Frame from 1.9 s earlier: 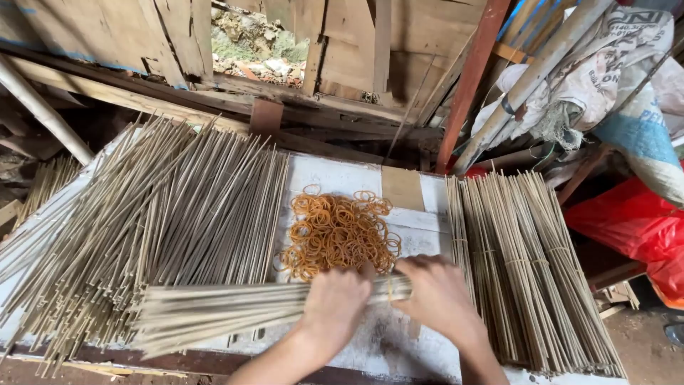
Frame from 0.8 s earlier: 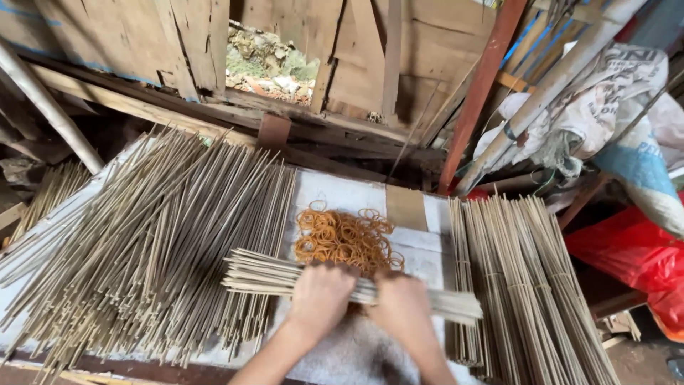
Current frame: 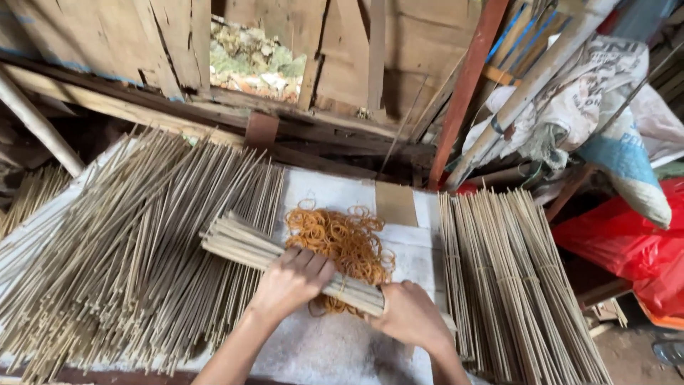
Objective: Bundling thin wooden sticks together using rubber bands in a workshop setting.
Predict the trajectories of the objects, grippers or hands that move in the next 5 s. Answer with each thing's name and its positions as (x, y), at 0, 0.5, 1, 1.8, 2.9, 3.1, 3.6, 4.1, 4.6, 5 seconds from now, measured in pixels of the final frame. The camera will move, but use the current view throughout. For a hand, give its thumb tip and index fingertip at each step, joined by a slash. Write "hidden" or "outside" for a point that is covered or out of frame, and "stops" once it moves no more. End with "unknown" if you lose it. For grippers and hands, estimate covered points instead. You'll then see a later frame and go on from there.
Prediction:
banded bundle of wooden sticks: (329, 281) (387, 246) (573, 243) (573, 259) (482, 240) stops
left hand: (325, 263)/(323, 264) (330, 241)/(366, 227) (559, 301)/(544, 262) (571, 297)/(557, 265) (281, 267)/(280, 273) (188, 266)/(191, 264) (170, 280)/(166, 275) (171, 285)/(169, 286) (189, 286)/(198, 279) (214, 296)/(207, 284)
right hand: (376, 322)/(372, 299) (404, 329)/(411, 284) (559, 324)/(566, 280) (551, 326)/(575, 288) (305, 294)/(299, 281) (232, 277)/(233, 269) (191, 255)/(197, 270) (188, 252)/(194, 261) (204, 254)/(204, 260) (202, 259)/(205, 252)

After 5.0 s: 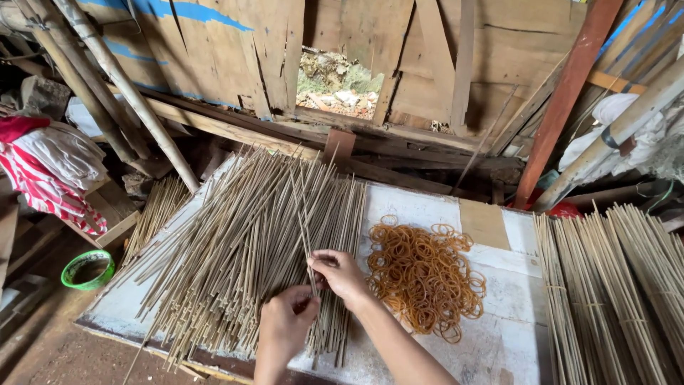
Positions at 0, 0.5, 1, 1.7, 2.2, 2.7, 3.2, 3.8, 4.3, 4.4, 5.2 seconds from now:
few thin wooden sticks: (306, 237) (343, 238) (373, 232) (501, 282) (501, 280) (501, 280) (501, 280) (501, 280) (501, 280) (501, 280) hidden
few thin wooden sticks: hidden hidden hidden hidden hidden hidden (325, 243) (374, 239) (503, 274) (502, 277) hidden
left hand: (318, 301)/(311, 288) (340, 287)/(339, 273) (376, 292)/(376, 278) (503, 327)/(506, 330) (435, 291)/(442, 298) (287, 277)/(282, 272) (311, 266)/(306, 276) (384, 287)/(375, 274) (513, 318)/(507, 322) (513, 318)/(508, 322) (294, 271)/(286, 267)
right hand: (309, 266)/(309, 260) (339, 247)/(342, 249) (373, 259)/(370, 255) (504, 318)/(507, 308) (460, 304)/(461, 291) (304, 273)/(308, 286) (313, 272)/(316, 279) (376, 271)/(375, 261) (504, 302)/(503, 298) (500, 305)/(502, 302) (302, 268)/(310, 275)

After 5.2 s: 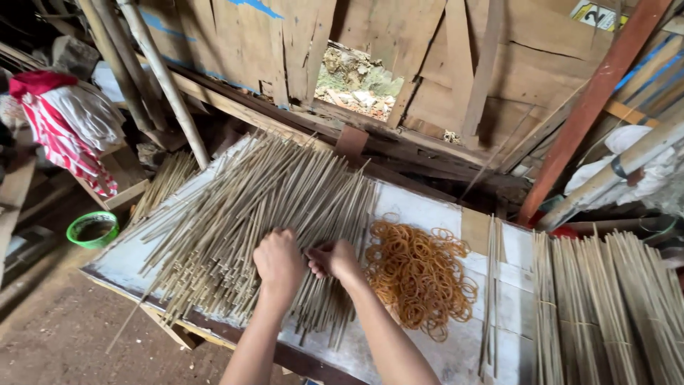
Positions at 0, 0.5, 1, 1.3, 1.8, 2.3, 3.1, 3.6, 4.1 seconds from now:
few thin wooden sticks: hidden (324, 216) (395, 227) (489, 278) (500, 295) hidden hidden hidden hidden
few thin wooden sticks: hidden hidden hidden hidden hidden hidden (322, 213) (399, 215) (499, 288)
left hand: (295, 252)/(287, 247) (290, 243)/(291, 246) (382, 265)/(386, 254) (484, 324)/(476, 304) (495, 331)/(493, 314) (306, 247)/(305, 243) (308, 252)/(310, 247) (390, 271)/(389, 260) (495, 342)/(489, 327)
right hand: (303, 249)/(310, 257) (308, 251)/(309, 256) (388, 253)/(388, 252) (479, 304)/(479, 300) (502, 317)/(504, 313) (360, 274)/(361, 265) (319, 239)/(313, 244) (392, 255)/(395, 249) (496, 322)/(500, 315)

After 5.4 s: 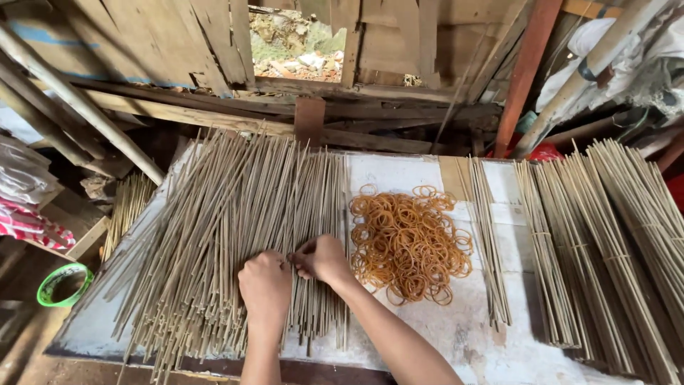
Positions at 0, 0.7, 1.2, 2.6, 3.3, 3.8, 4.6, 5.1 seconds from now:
few thin wooden sticks: (293, 225) (319, 211) (442, 231) hidden hidden hidden hidden hidden
few thin wooden sticks: hidden hidden hidden (288, 217) (369, 205) (481, 240) hidden hidden
left hand: (271, 261)/(279, 270) (303, 253)/(303, 246) (446, 268)/(441, 256) (280, 247)/(267, 241) (376, 254)/(372, 235) (494, 286)/(492, 274) (339, 257)/(340, 252) (336, 263)/(336, 257)
right hand: (291, 253)/(292, 264) (319, 237)/(318, 239) (445, 258)/(444, 247) (287, 245)/(286, 248) (372, 239)/(372, 224) (486, 262)/(486, 250) (371, 262)/(369, 254) (346, 251)/(355, 255)

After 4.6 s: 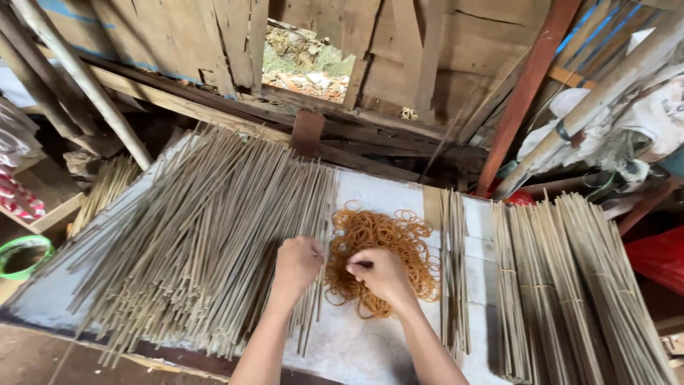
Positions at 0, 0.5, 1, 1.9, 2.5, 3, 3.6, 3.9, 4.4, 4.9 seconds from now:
few thin wooden sticks: hidden (322, 240) (323, 242) (462, 263) hidden hidden hidden hidden hidden hidden
few thin wooden sticks: hidden hidden hidden hidden hidden (319, 243) (315, 245) (326, 239) (335, 227) (406, 233)
left hand: (320, 260)/(322, 256) (316, 266)/(317, 260) (318, 269)/(316, 259) (459, 306)/(456, 281) (420, 284)/(419, 274) (310, 267)/(311, 257) (307, 267)/(308, 257) (317, 268)/(314, 257) (323, 272)/(322, 262) (408, 281)/(402, 266)
right hand: (350, 267)/(349, 260) (327, 256)/(335, 262) (318, 257)/(335, 266) (457, 285)/(459, 280) (425, 264)/(426, 258) (316, 256)/(321, 254) (314, 261)/(322, 248) (324, 254)/(337, 241) (328, 250)/(336, 236) (401, 255)/(407, 243)

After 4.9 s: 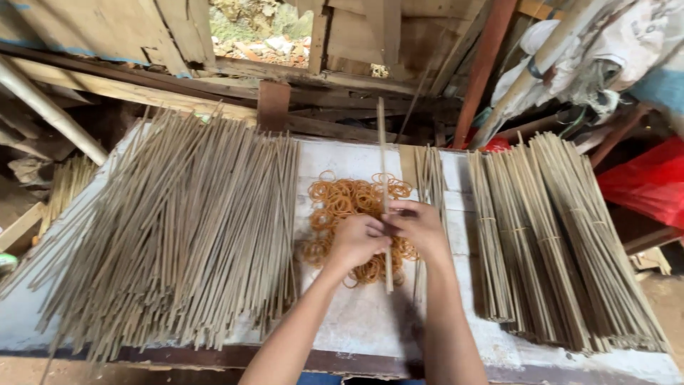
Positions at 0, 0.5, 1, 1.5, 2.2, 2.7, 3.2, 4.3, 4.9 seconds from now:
few thin wooden sticks: (385, 196) (436, 223) hidden hidden hidden hidden hidden hidden hidden
few thin wooden sticks: hidden hidden hidden (304, 218) (311, 187) (335, 196) (430, 218) hidden hidden
few thin wooden sticks: hidden hidden hidden hidden hidden hidden hidden (284, 222) (294, 198)
left hand: (391, 243)/(385, 229) (437, 256)/(431, 241) (306, 220)/(308, 218) (293, 239)/(287, 233) (296, 227)/(292, 220) (342, 237)/(336, 226) (431, 256)/(429, 233) (263, 233)/(264, 231) (293, 222)/(289, 214)
right hand: (382, 218)/(388, 205) (435, 234)/(442, 225) (328, 237)/(328, 229) (307, 239)/(314, 224) (312, 224)/(316, 211) (337, 225)/(337, 215) (439, 239)/(439, 234) (285, 258)/(284, 250) (294, 239)/(296, 228)

